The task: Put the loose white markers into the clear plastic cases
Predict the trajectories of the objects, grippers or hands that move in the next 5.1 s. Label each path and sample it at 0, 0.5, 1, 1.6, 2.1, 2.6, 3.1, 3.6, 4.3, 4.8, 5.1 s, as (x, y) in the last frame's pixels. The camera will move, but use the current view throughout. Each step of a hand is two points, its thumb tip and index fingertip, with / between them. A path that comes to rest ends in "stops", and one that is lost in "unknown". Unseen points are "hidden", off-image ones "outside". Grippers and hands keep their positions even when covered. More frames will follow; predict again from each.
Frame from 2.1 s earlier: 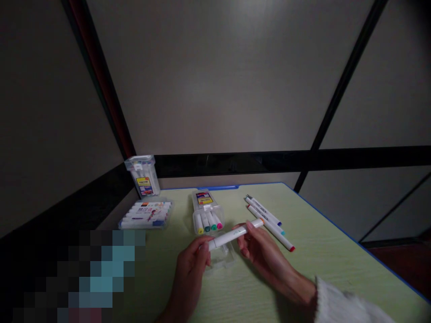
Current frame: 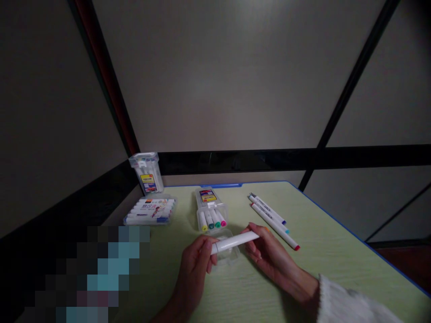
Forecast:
white marker with orange ends: (234, 241) (234, 237) (234, 237) (233, 238) (239, 237) (238, 231) (241, 224) (237, 219) (230, 221) (228, 222) (225, 222)
left hand: (214, 239)/(220, 254) (211, 233)/(213, 250) (209, 231)/(210, 243) (209, 230)/(213, 247) (210, 233)/(209, 241) (205, 236)/(203, 226) (208, 240)/(206, 222) (212, 245)/(214, 227) (220, 255)/(225, 235) (226, 272)/(233, 235) (224, 271)/(231, 232)
right hand: (247, 223)/(250, 239) (260, 218)/(242, 230) (260, 221)/(245, 229) (255, 225)/(249, 233) (267, 224)/(253, 234) (272, 222)/(257, 230) (273, 220)/(260, 223) (266, 226)/(254, 222) (248, 235)/(240, 223) (244, 236)/(234, 221) (238, 236)/(230, 221)

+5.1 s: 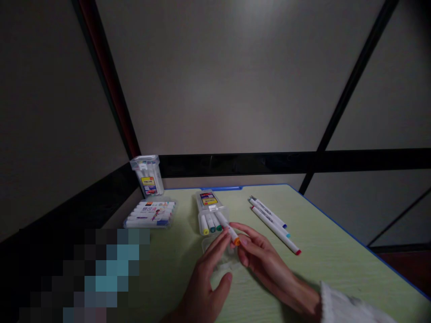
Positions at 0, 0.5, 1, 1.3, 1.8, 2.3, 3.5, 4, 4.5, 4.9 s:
white marker with orange ends: (226, 225) (223, 222) (220, 219) (220, 218) (219, 218) (219, 218) (217, 215) stops
white marker with red ends: (275, 230) (275, 230) (275, 230) (275, 230) (275, 230) (275, 230) (275, 230) (275, 230) (269, 226) (257, 230)
left hand: (225, 275)/(232, 236) (223, 272)/(227, 234) (222, 265)/(218, 228) (223, 265)/(216, 227) (222, 264)/(217, 229) (222, 261)/(215, 229) (222, 260)/(217, 225) (223, 258)/(224, 240) (223, 260)/(227, 261) (225, 260)/(227, 267)
right hand: (239, 240)/(231, 224) (236, 243)/(233, 229) (234, 247)/(228, 228) (235, 249)/(227, 228) (234, 248)/(229, 231) (235, 248)/(230, 231) (234, 249)/(228, 232) (245, 233)/(243, 235) (261, 231)/(254, 221) (262, 234)/(248, 224)

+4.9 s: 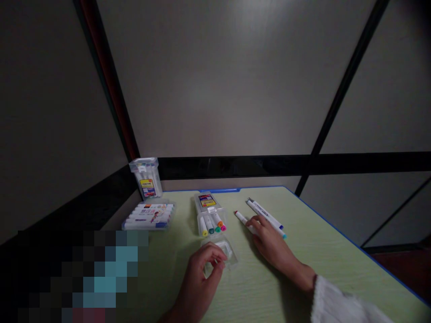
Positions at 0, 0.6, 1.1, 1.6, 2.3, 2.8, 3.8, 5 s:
white marker with red ends: (255, 231) (252, 230) (243, 228) (229, 245) (231, 248) (229, 251) (226, 251) (223, 249)
left hand: (224, 262)/(226, 268) (222, 262)/(225, 268) (219, 256)/(216, 241) (214, 248)/(209, 238) (215, 246)/(211, 250) (218, 253)/(214, 251) (210, 237)/(203, 255) (208, 238)/(206, 248)
right hand: (259, 236)/(246, 226) (253, 236)/(246, 224) (244, 235)/(242, 233) (237, 252)/(229, 244) (235, 253)/(233, 247) (237, 256)/(238, 259) (236, 260)/(236, 258) (238, 244)/(245, 262)

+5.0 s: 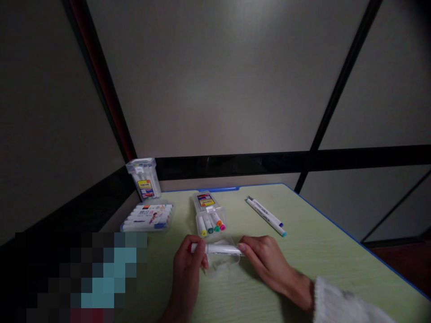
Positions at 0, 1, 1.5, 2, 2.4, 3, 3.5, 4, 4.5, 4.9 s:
white marker with red ends: (222, 249) (220, 245) (218, 247) (219, 252) (219, 253) (220, 257) (219, 252) (222, 263) (225, 262) (227, 261)
left hand: (207, 238)/(205, 248) (201, 237)/(196, 236) (197, 234)/(192, 233) (198, 233)/(194, 231) (198, 235)/(194, 231) (198, 235)/(194, 232) (197, 232)/(193, 231) (204, 233)/(197, 228) (211, 239)/(202, 221) (212, 242)/(205, 222)
right hand: (237, 243)/(244, 261) (235, 252)/(238, 251) (235, 260)/(234, 255) (234, 268)/(235, 269) (234, 272)/(237, 275) (236, 277)/(238, 277) (234, 268)/(230, 263) (234, 291)/(227, 282) (237, 300)/(226, 291) (237, 302)/(227, 287)

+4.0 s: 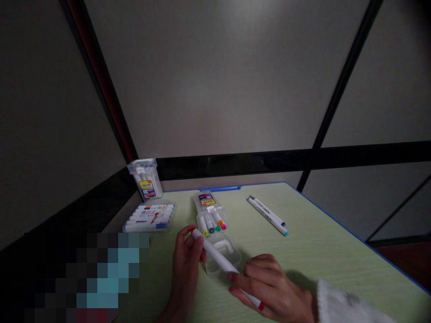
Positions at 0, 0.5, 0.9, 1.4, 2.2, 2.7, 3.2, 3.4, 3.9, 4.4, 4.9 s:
white marker with red ends: (223, 263) (226, 261) (228, 260) (230, 256) (229, 247) (226, 240) (224, 238) (222, 234) (219, 230) (217, 227) (216, 224)
left hand: (205, 232)/(198, 228) (212, 239)/(203, 220) (213, 242)/(206, 222) (218, 244)/(212, 222) (219, 247)/(215, 228) (218, 246)/(218, 228) (220, 251)/(223, 239) (219, 250)/(222, 234) (221, 251)/(218, 230) stops
right hand: (235, 291)/(228, 281) (238, 299)/(227, 290) (239, 301)/(228, 287) (236, 294)/(225, 276) (240, 276)/(226, 259) (239, 263)/(230, 249) (236, 262)/(227, 252) (235, 260)/(225, 246) (233, 255)/(225, 247) (233, 252)/(221, 240) (233, 252)/(222, 238)

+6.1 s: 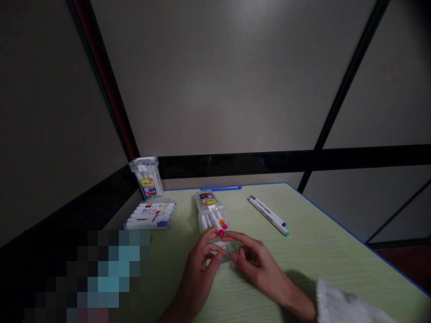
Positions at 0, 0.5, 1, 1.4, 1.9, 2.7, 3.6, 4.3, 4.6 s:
white marker with turquoise ends: (268, 216) (268, 216) (268, 216) (268, 216) (260, 209) (248, 223) (245, 233) (243, 223) (243, 223)
white marker with dark blue ends: (268, 210) (268, 210) (268, 210) (268, 210) (262, 204) (250, 217) (249, 227) (246, 213) (244, 213)
left hand: (221, 252)/(218, 230) (220, 255)/(221, 234) (220, 256)/(224, 237) (220, 255)/(224, 248) (221, 253)/(224, 259) (222, 253)/(225, 261) (222, 255)/(224, 263) (222, 255)/(224, 260) (221, 254)/(223, 252)
right hand: (232, 255)/(221, 236) (231, 255)/(221, 237) (231, 255)/(221, 239) (239, 245)/(230, 243) (266, 222)/(260, 207) (258, 230)/(248, 218) (251, 238)/(248, 239) (250, 225)/(249, 228) (250, 227)/(252, 233)

